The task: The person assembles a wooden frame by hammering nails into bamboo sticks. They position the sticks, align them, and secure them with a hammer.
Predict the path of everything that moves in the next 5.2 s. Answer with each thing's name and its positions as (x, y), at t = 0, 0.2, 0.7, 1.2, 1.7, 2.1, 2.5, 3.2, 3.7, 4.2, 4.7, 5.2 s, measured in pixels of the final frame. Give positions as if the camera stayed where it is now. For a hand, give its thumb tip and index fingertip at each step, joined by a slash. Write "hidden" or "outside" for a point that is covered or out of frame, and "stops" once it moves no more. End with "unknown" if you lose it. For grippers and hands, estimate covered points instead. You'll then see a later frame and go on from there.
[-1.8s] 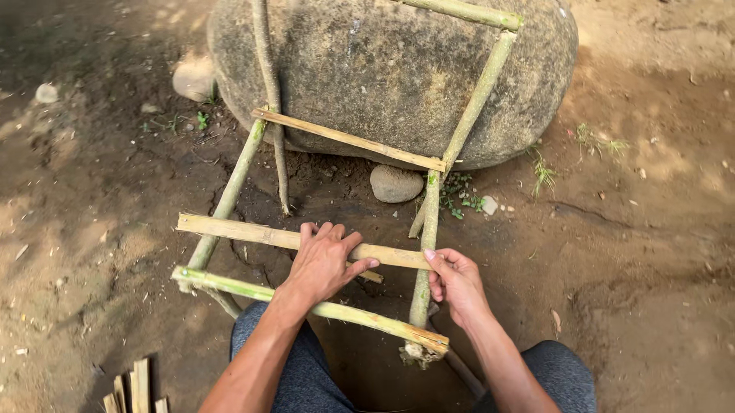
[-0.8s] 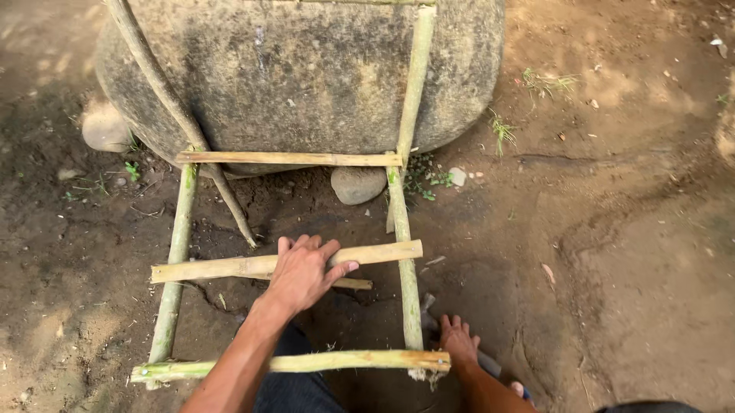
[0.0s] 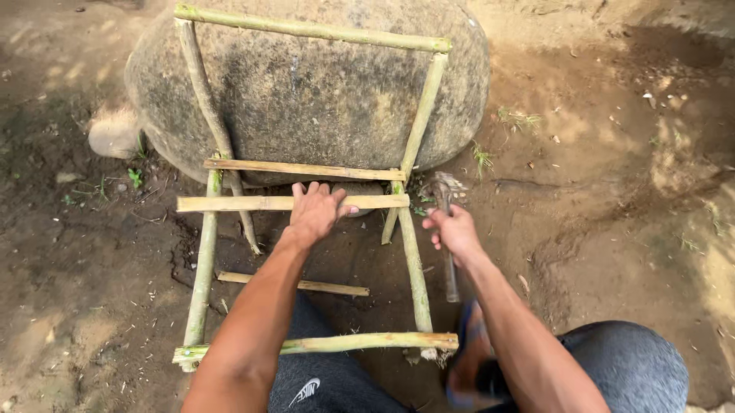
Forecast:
flat bamboo slat: (293, 203) (297, 199) (303, 188) (305, 186) (305, 185) (306, 180) stops
claw hammer: (448, 233) (442, 236) (435, 220) (436, 215) stops
left hand: (356, 208)/(342, 199) (355, 205)/(343, 193) (356, 195)/(347, 182) (360, 195)/(348, 183) (360, 192)/(351, 184) stops
right hand: (433, 212)/(433, 214) (419, 219)/(423, 216) (415, 206)/(416, 210) (415, 202)/(416, 203) (417, 199)/(418, 199) (414, 200)/(414, 201) (417, 198)/(416, 202) (415, 197)/(416, 202) (416, 198)/(417, 202) stops

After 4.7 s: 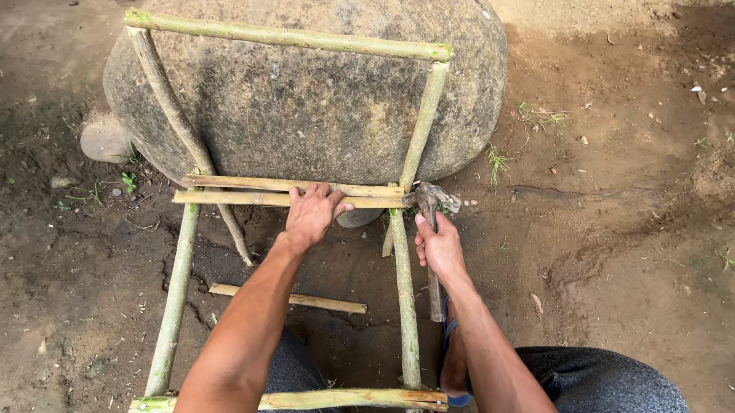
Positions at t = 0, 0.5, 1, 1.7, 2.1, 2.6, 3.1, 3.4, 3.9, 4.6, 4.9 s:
flat bamboo slat: (291, 200) (288, 197) (285, 198) (288, 200) (291, 201) (304, 193) (303, 188) (309, 189) (302, 216) (299, 212) (284, 201)
claw hammer: (433, 247) (432, 248) (432, 250) (432, 249) (444, 249) (462, 239) (473, 234) (460, 236) (477, 238) (442, 247) (460, 244)
left hand: (351, 206)/(342, 197) (352, 205)/(341, 197) (352, 206)/(340, 195) (354, 207)/(341, 195) (353, 193)/(338, 197) (368, 181)/(352, 189) (368, 175)/(355, 177) (371, 172)/(358, 185) (364, 185)/(346, 208) (361, 183)/(347, 200) (353, 191)/(343, 190)
right hand: (417, 218)/(415, 223) (419, 218)/(418, 225) (417, 219)/(416, 226) (421, 219)/(417, 219) (457, 209)/(437, 212) (482, 202)/(456, 200) (495, 195)/(468, 194) (482, 195)/(454, 198) (506, 200)/(475, 203) (464, 200)/(439, 212) (478, 199)/(453, 208)

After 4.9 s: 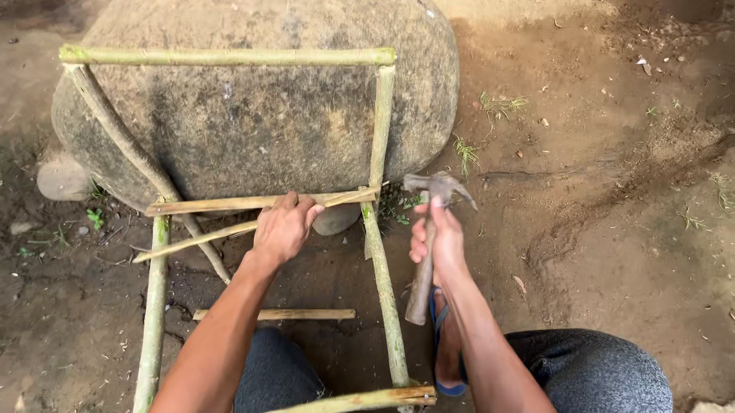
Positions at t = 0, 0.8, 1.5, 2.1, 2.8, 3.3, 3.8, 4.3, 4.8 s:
claw hammer: (430, 245) (416, 259) (412, 251) (409, 233) (414, 228) (410, 244) stops
left hand: (321, 206)/(311, 206) (323, 220)/(313, 210) (324, 220)/(315, 212) (323, 221)/(315, 212) (323, 221)/(314, 213) (328, 222)/(310, 209) (350, 209)/(371, 224) (354, 207)/(371, 226) (354, 210)/(375, 234)
right hand: (440, 199)/(419, 211) (407, 217)/(399, 231) (398, 211)/(396, 220) (395, 192)/(389, 204) (407, 187)/(396, 203) (398, 202)/(389, 223) (390, 204)/(387, 219) (394, 204)/(391, 222) (392, 212)/(389, 227)

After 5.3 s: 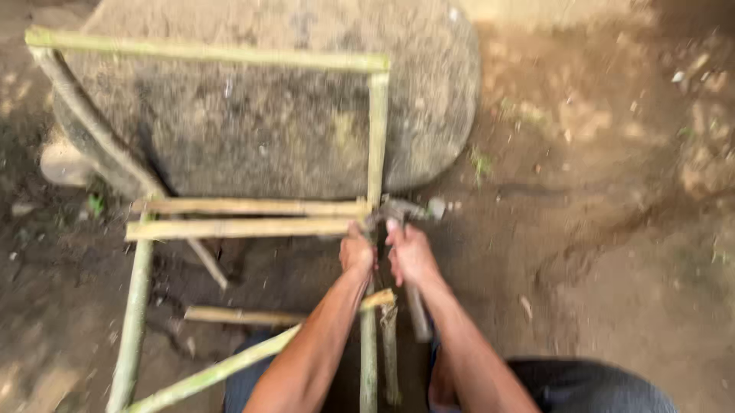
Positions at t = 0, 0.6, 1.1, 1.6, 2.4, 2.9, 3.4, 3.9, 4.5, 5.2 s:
claw hammer: (408, 265) (406, 248) (411, 250) (403, 265) (419, 270) (398, 302) (398, 341) (394, 362) (405, 375) (428, 352)
left hand: (351, 214)/(375, 239) (351, 217)/(373, 243) (353, 221)/(372, 245) (356, 223)/(375, 239) (353, 224)/(370, 240) (360, 229)/(368, 239) (366, 243)/(368, 240) (369, 263)/(369, 247) (376, 274)/(374, 262) (370, 303)/(360, 276)
right hand: (394, 220)/(393, 238) (388, 217)/(388, 237) (384, 229)/(394, 236) (380, 228)/(390, 225) (403, 236)/(406, 249) (384, 282)/(385, 274) (376, 321)/(381, 311) (378, 327)/(379, 324) (394, 336)/(390, 327) (414, 340)/(420, 315)

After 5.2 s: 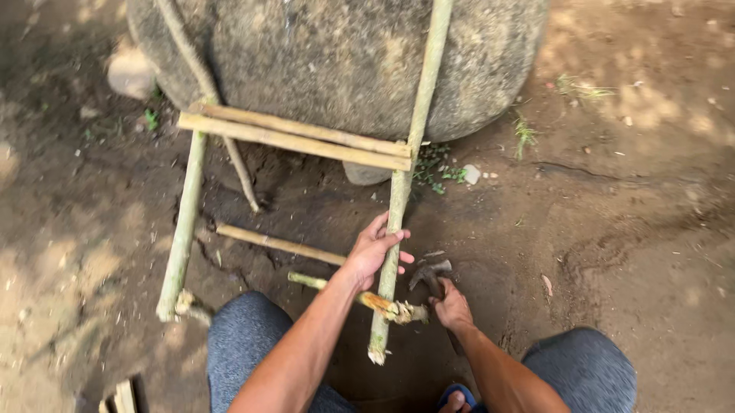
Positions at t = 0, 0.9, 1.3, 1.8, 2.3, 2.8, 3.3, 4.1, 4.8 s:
stick chair frame: (302, 130) (315, 143) (317, 146) (316, 137) (313, 137) (313, 143) stops
green stick with orange end: (345, 293) (340, 313) (335, 365) (275, 399) (297, 367) stops
short stick with frayed end: (411, 312) (401, 310) (410, 309) (415, 309) (409, 311) (412, 316) (425, 325) (423, 316) (414, 300)
left hand: (399, 237)/(393, 214) (402, 300)/(385, 273) (382, 318)/(355, 336) (349, 329)/(321, 334) (348, 294)/(341, 293) (395, 300)/(396, 303) (406, 292)/(403, 297) (403, 291)/(399, 296) (400, 289)/(401, 296)
right hand: (432, 298)/(442, 278) (388, 276)/(383, 269) (399, 277)/(391, 270) (393, 282)/(388, 257) (389, 283)/(387, 258) (402, 276)/(393, 272) (434, 282)/(409, 283) (436, 277)/(424, 286) (407, 320)/(403, 316)

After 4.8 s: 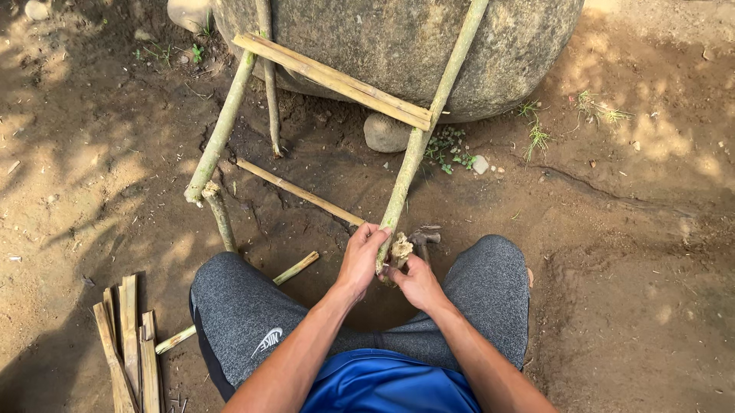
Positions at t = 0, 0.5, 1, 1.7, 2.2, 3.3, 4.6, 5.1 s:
claw hammer: (423, 255) (423, 255) (423, 255) (423, 255) (423, 255) (423, 255) (434, 227) (426, 258)
short stick with frayed end: (399, 256) (399, 276) (402, 273) (398, 274) (399, 273) (398, 266) stops
left hand: (386, 228)/(387, 236) (395, 232)/(393, 237) (395, 229)/(405, 239) (387, 225)/(403, 236) stops
right hand: (388, 269)/(385, 265) (384, 287)/(382, 278) (390, 279)/(388, 272) (386, 284)/(382, 273) (387, 280)/(384, 269) (386, 291)/(384, 254) (414, 238)/(418, 239) (395, 273)/(411, 255)

